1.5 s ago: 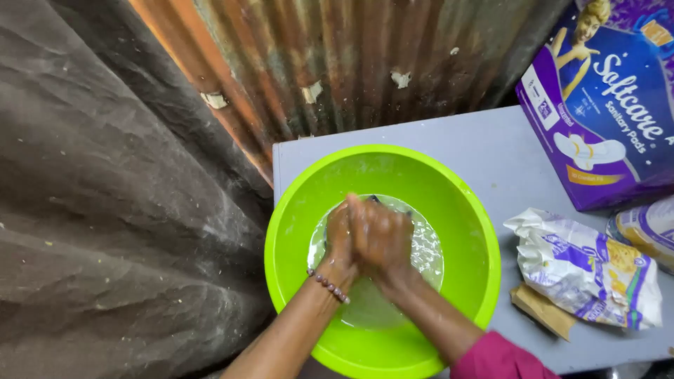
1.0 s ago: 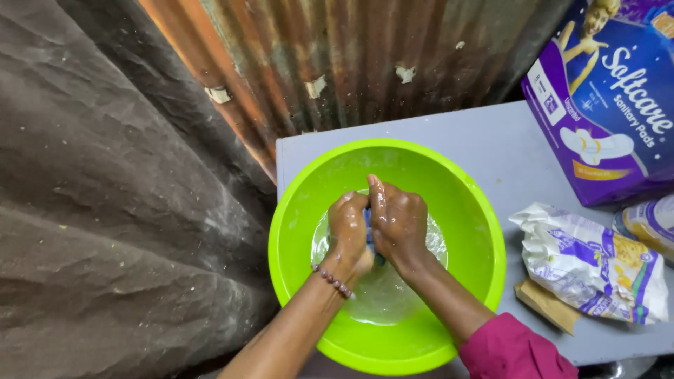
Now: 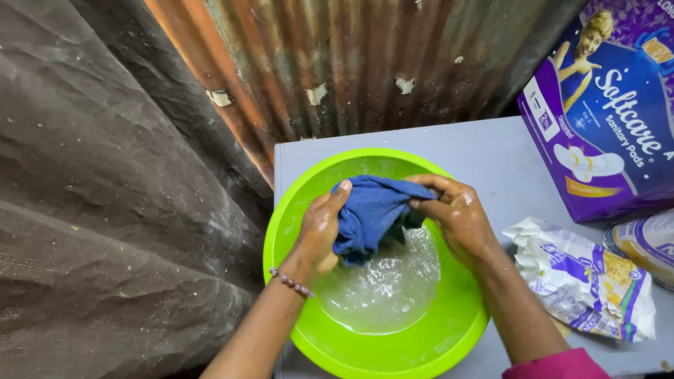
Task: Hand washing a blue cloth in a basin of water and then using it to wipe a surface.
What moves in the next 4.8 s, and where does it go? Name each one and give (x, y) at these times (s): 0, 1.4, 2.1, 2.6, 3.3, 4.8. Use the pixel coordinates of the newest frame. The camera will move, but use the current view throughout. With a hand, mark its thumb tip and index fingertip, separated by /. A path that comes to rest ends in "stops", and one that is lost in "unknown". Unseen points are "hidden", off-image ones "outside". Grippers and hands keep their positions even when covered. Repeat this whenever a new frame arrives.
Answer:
blue cloth: (371, 214) (376, 246) (372, 257) (390, 214) (365, 270) (380, 236)
left hand: (356, 173)/(361, 201) (384, 224)/(383, 230) (360, 234)/(353, 242) (376, 207)/(376, 221) (366, 199)/(381, 221) outside
right hand: (408, 206)/(404, 177) (380, 195)/(388, 218) (394, 275)/(394, 268) (428, 184)/(433, 177) (361, 205)/(366, 232) (525, 125)/(519, 127)

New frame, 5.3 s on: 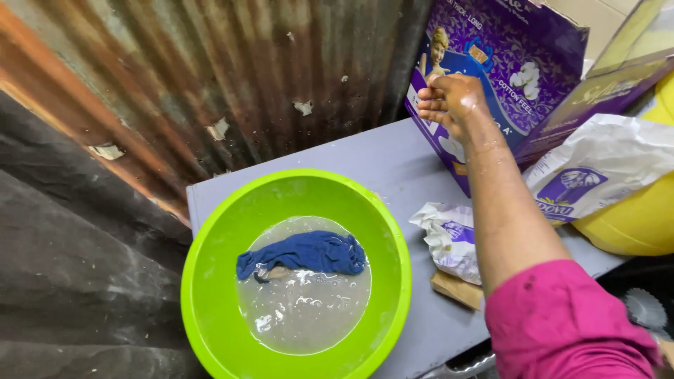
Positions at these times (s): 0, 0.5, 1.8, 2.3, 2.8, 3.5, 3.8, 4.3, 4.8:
blue cloth: (303, 255) (303, 255) (300, 266) (271, 251) (271, 272) (282, 246) (280, 261) (268, 235) (258, 255)
small beige soap bar: hidden hidden hidden (263, 281) (284, 258) (317, 212) (294, 227) (286, 256) (280, 256)
right hand: (430, 82)/(426, 85) (368, 202)/(366, 191) (321, 280)/(313, 271) (237, 283)/(243, 275) (267, 251)/(275, 254) (295, 217)/(297, 206) (263, 236)/(270, 225) (264, 243)/(275, 250) (264, 252)/(270, 254)

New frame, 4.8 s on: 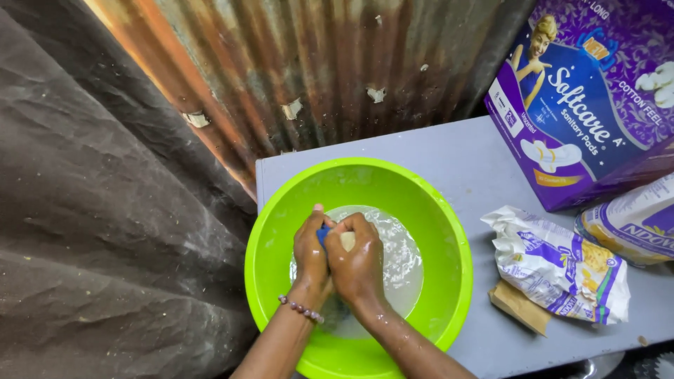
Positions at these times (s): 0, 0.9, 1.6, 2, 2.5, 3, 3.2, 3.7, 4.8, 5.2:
blue cloth: (323, 236) (326, 252) (339, 234) (341, 231) (344, 228) (341, 227) (356, 214) (346, 216) (358, 219) (341, 221)
small beige soap bar: (348, 241) (348, 233) (360, 224) (367, 219) (382, 200) hidden hidden hidden hidden hidden
left hand: (324, 209)/(336, 227) (315, 192)/(312, 209) (316, 178)/(327, 208) (330, 210)/(341, 221) (330, 192)/(331, 201) (333, 226)/(345, 191) (342, 206)/(355, 181) (319, 191)/(327, 178) (325, 173)/(336, 194) (346, 207)/(339, 221)
right hand: (334, 235)/(338, 237) (326, 230)/(326, 230) (356, 211)/(354, 220) (349, 219)/(351, 216) (362, 195)/(365, 198) (430, 175)/(441, 167) (361, 222)/(363, 197) (359, 217)/(360, 188) (383, 190)/(390, 187) (311, 231)/(330, 251)

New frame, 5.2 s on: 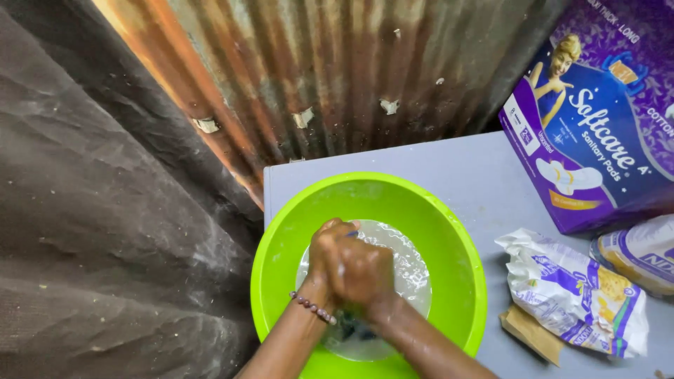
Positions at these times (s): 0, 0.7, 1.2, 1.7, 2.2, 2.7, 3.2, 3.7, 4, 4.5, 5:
blue cloth: (351, 237) (354, 301) (353, 262) (355, 245) (343, 248) (358, 278) (354, 301) (367, 270) (359, 258) (341, 256) (361, 303)
left hand: (355, 221)/(348, 236) (344, 227)/(350, 232) (352, 231)/(344, 239) (350, 215)/(341, 231) (355, 220)/(347, 231) (349, 233)/(358, 238) (338, 233)/(352, 236) (384, 235)/(373, 245) (356, 232)/(349, 245) (349, 215)/(342, 232) (360, 231)/(370, 237)
right hand: (321, 247)/(339, 268) (340, 219)/(346, 244) (349, 207)/(357, 236) (374, 241)/(373, 222) (310, 266)/(322, 280) (343, 219)/(354, 247) (332, 227)/(344, 252) (371, 192)/(385, 221) (376, 249)/(373, 224) (320, 256)/(325, 258) (343, 229)/(353, 254)

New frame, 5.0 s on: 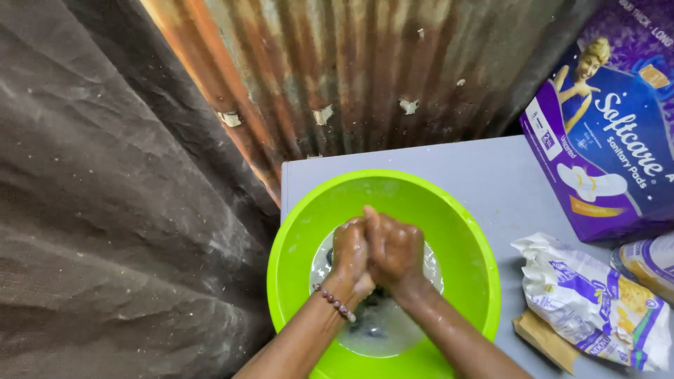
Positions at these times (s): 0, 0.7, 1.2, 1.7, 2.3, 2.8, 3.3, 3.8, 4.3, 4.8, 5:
blue cloth: (374, 295) (374, 271) (374, 254) (344, 229) (349, 232) (354, 219) (386, 243) (358, 235) (343, 226) (378, 256) (387, 259)
left hand: (374, 225)/(384, 232) (360, 226)/(371, 230) (386, 211)/(386, 230) (338, 175)/(344, 188) (357, 220)/(346, 230) (365, 225)/(377, 231) (395, 247)/(387, 234) (353, 194)/(361, 209) (359, 229)/(357, 233) (379, 224)/(375, 235) (403, 227)/(393, 241)
right hand: (360, 220)/(368, 246) (349, 224)/(359, 254) (386, 186)/(387, 220) (358, 254)/(359, 252) (336, 240)/(338, 262) (348, 224)/(357, 252) (386, 192)/(391, 205) (365, 218)/(365, 203) (355, 222)/(362, 250) (384, 195)/(389, 225) (401, 184)/(406, 215)

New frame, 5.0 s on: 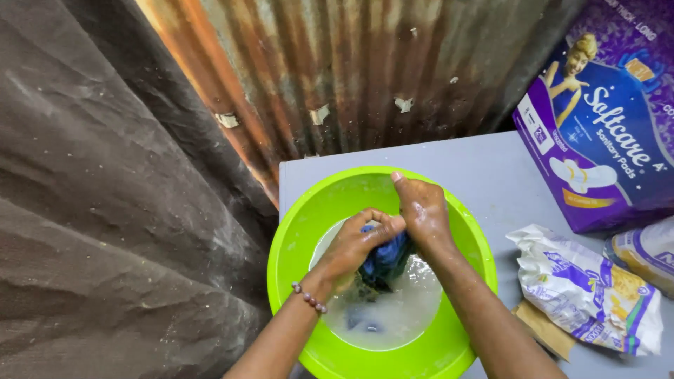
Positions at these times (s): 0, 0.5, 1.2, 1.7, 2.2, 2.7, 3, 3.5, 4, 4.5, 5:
blue cloth: (384, 255) (354, 237) (367, 286) (370, 247) (374, 228) (366, 253) (374, 249) (358, 251) (358, 238) (369, 251) (367, 249)
left hand: (399, 222)/(390, 236) (331, 188)/(337, 202) (360, 221)/(367, 230) (371, 211)/(369, 219) (354, 225)/(351, 220) (337, 271)/(346, 263) (366, 231)/(367, 223) (367, 220)/(362, 222) (364, 240)/(366, 226) (365, 229)/(374, 230) (355, 234)/(352, 230)
right hand: (396, 180)/(402, 211) (396, 226)/(393, 220) (347, 214)/(360, 240) (375, 184)/(382, 212) (412, 236)/(405, 205) (398, 281)/(382, 277) (393, 225)/(385, 223) (360, 259)/(347, 239) (333, 266)/(337, 267) (374, 218)/(385, 230) (393, 267)/(377, 254)

